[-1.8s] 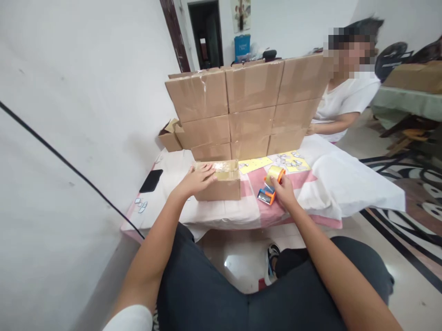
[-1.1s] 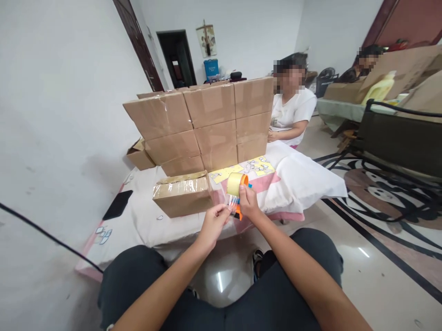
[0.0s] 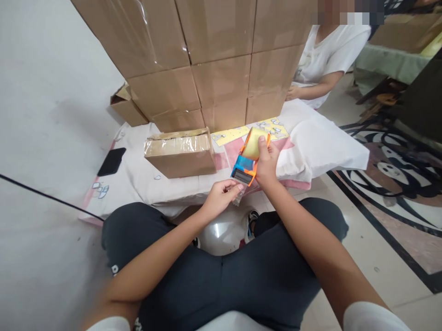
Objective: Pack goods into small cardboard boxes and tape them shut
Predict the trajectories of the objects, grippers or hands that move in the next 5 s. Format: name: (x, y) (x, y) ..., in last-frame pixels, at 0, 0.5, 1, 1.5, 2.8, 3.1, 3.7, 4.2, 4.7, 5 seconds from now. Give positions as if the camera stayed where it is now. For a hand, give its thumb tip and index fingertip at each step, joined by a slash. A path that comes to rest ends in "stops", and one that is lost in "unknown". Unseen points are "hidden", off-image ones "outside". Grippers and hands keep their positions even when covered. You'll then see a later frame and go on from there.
orange and blue tape dispenser: (251, 156) (286, 131) (245, 150) stops
small cardboard box: (181, 153) (181, 153) (181, 153) (181, 153) (181, 153) (181, 153) (181, 153) (183, 156) (201, 159) (254, 107)
strip of clear tape: (239, 193) (246, 209) (231, 189) (215, 172) (213, 164) (198, 159) (192, 141) hidden hidden hidden
left hand: (246, 186)/(244, 192) (245, 207)/(245, 210) (232, 190)/(235, 181) (220, 179)/(222, 172) (176, 154)/(176, 153) (155, 147)/(148, 136) (184, 160)/(186, 146) (183, 162)/(187, 151) (182, 168)/(178, 158) (209, 177)/(208, 182)
right hand: (263, 135)/(255, 148) (303, 109)/(282, 117) (246, 135)/(246, 140) (220, 160)/(221, 161) (220, 165)/(221, 168) (200, 149)/(204, 153) (185, 137)/(185, 139) (197, 139)/(199, 128) (218, 169)/(229, 142) (273, 126)/(308, 96)

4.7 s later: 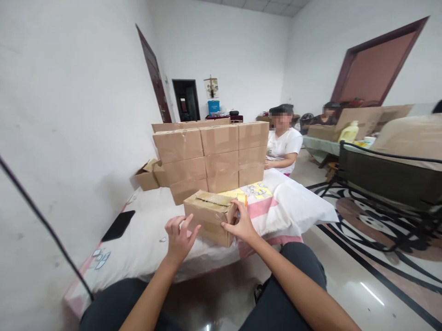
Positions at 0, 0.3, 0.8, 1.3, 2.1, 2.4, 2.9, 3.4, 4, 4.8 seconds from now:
small cardboard box: (210, 217) (244, 181) (287, 183) (275, 168) (275, 168) (275, 168) (275, 168) hidden hidden hidden
small cardboard box: (146, 177) (146, 177) (146, 177) (146, 177) (146, 177) (146, 168) (132, 184) (149, 217) (154, 213) (171, 210)
left hand: (195, 225)/(193, 217) (214, 234)/(212, 240) (221, 242)/(217, 250) (222, 242)/(219, 249) (135, 186)/(130, 184) (143, 173)/(138, 172) (113, 201)/(108, 202) (119, 219)/(120, 217) (123, 216)/(130, 213) (172, 171)/(172, 171)
right hand: (222, 225)/(230, 203) (256, 193)/(271, 178) (287, 191)/(301, 182) (261, 190)/(266, 182) (145, 191)/(146, 184) unknown

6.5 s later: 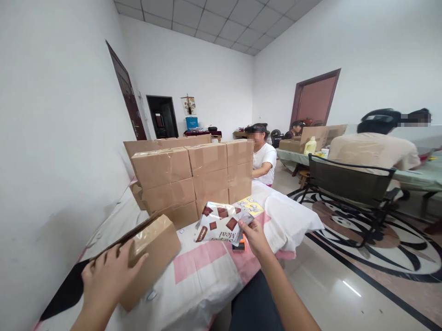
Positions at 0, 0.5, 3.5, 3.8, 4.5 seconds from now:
orange and blue tape dispenser: (239, 245) (239, 245) (239, 245) (236, 233) (245, 247)
small cardboard box: (146, 257) (190, 267) (200, 255) (192, 257) (192, 257)
white and brown snack packet: (221, 223) (220, 208) hidden hidden hidden
left hand: (141, 254)/(131, 244) (168, 285)/(173, 285) unknown
right hand: (239, 220)/(236, 216) (239, 206)/(238, 203) (225, 223)/(220, 223) (241, 221)/(241, 223) (248, 236)/(242, 237)

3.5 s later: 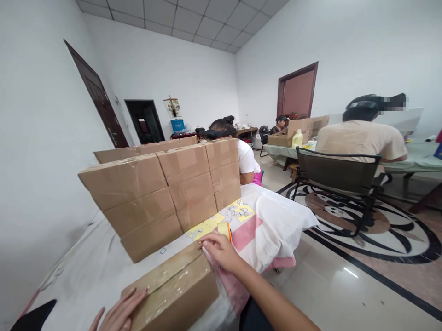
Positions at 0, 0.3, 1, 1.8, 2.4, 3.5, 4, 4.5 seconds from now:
orange and blue tape dispenser: (225, 233) (225, 246) (234, 268) (244, 284) (243, 284) (234, 291) (231, 302) hidden
right hand: (206, 241)/(200, 242) (228, 232)/(228, 235) (233, 255)/(227, 255) (250, 268)/(242, 283) (255, 261)/(245, 264) (245, 262)/(237, 269) (245, 269)/(236, 266) unknown

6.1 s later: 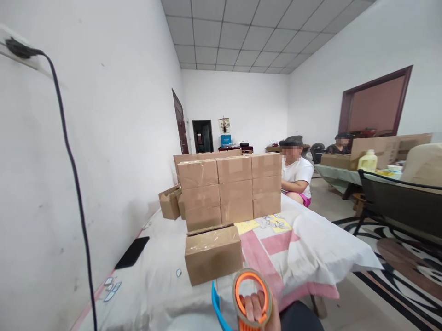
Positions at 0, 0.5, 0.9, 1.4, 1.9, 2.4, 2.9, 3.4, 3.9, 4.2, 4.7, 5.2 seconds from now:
orange and blue tape dispenser: hidden (269, 255) (266, 247) (263, 240) stops
small cardboard box: (213, 254) (213, 254) (213, 254) (213, 254) (213, 254) (213, 248) (213, 248) (212, 247) stops
strip of clear tape: hidden hidden hidden (224, 277) (216, 280) (221, 234) (214, 236) hidden hidden hidden hidden hidden

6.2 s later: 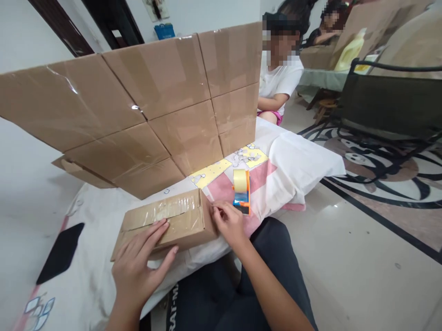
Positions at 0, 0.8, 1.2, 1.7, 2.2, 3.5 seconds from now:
small cardboard box: (166, 223) (167, 223) (162, 231) (164, 230) (162, 230) (156, 230)
small white sticker: (211, 207) (211, 216) (201, 234) (202, 231) (200, 232) (197, 230)
left hand: (172, 241)/(168, 224) (185, 240)/(172, 224) (201, 239)/(174, 235) (200, 236)/(181, 233) (198, 238)/(179, 234) (198, 249)/(180, 239)
right hand: (218, 209)/(213, 208) (217, 228)/(207, 223) (210, 252)/(197, 245) (212, 239)/(200, 229) (207, 245)/(199, 227) (202, 252)/(193, 232)

